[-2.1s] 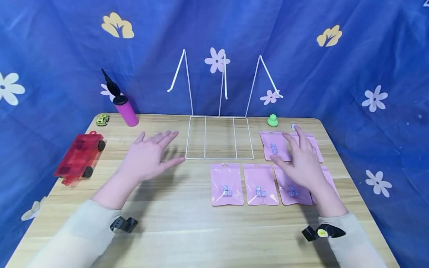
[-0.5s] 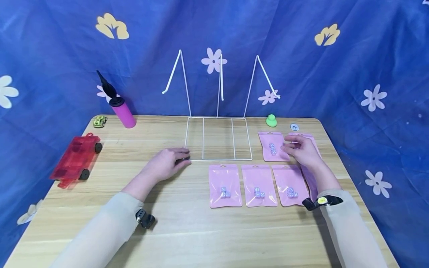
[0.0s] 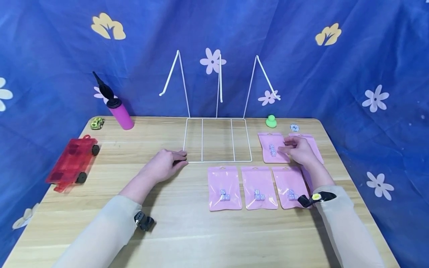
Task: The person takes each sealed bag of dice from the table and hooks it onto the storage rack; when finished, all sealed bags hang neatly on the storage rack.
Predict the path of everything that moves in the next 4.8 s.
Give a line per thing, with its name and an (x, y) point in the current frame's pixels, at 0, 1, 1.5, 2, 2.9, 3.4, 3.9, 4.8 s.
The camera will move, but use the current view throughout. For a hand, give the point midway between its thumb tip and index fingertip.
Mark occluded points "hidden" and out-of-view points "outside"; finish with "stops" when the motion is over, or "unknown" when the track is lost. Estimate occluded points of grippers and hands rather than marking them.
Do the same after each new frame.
pink sealed bag of dice: (273, 147) (271, 148) (273, 144) (276, 139) (282, 137) (282, 130) (279, 123) (270, 113)
right hand: (271, 144) (271, 145) (273, 143) (277, 141) (284, 141) (283, 135) (279, 128) (268, 118)

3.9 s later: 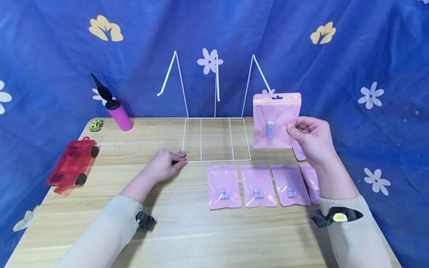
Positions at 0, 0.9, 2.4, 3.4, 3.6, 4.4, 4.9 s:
pink sealed bag of dice: (276, 121) (267, 111) (260, 94) stops
right hand: (276, 126) (265, 116) (259, 100) (285, 127) (291, 132) (304, 147) (304, 149)

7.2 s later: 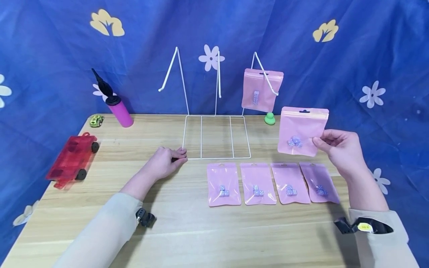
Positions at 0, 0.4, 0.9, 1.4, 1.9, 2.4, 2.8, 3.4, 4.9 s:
pink sealed bag of dice: (302, 132) (288, 130) (254, 130) (230, 125) (221, 121) (219, 115) (219, 107) (220, 96) (219, 90)
right hand: (303, 137) (290, 137) (258, 137) (236, 132) (225, 128) (222, 121) (221, 113) (220, 101) (242, 128)

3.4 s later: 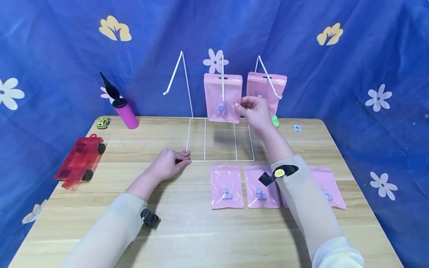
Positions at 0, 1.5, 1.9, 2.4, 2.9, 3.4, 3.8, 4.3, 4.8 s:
pink sealed bag of dice: (326, 188) (326, 188) (326, 188) (326, 188) (326, 188) (318, 179) (317, 181) (317, 181) (316, 178)
right hand: (223, 104) (246, 131) (272, 145) (314, 162) (329, 178) (324, 182) (324, 182) (326, 182) (329, 178)

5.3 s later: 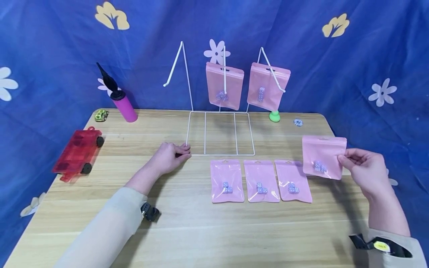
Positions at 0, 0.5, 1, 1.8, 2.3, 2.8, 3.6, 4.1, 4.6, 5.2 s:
pink sealed bag of dice: (324, 158) (306, 142) (277, 138) (227, 128) (194, 124) (169, 115) (173, 104) (174, 90) (177, 85) (179, 80)
right hand: (329, 157) (311, 141) (280, 136) (233, 126) (202, 121) (177, 112) (177, 102) (177, 88) (180, 82) (183, 84)

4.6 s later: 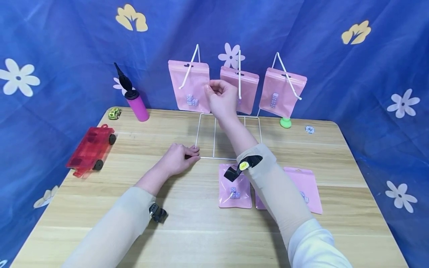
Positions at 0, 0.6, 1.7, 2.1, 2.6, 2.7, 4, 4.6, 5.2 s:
pink sealed bag of dice: (303, 189) (303, 189) (303, 189) (303, 189) (303, 189) (303, 189) (309, 186) (327, 172) (338, 156)
right hand: (194, 84) (197, 86) (247, 135) (278, 147) (303, 168) (305, 172) (306, 185) (316, 173) (312, 149)

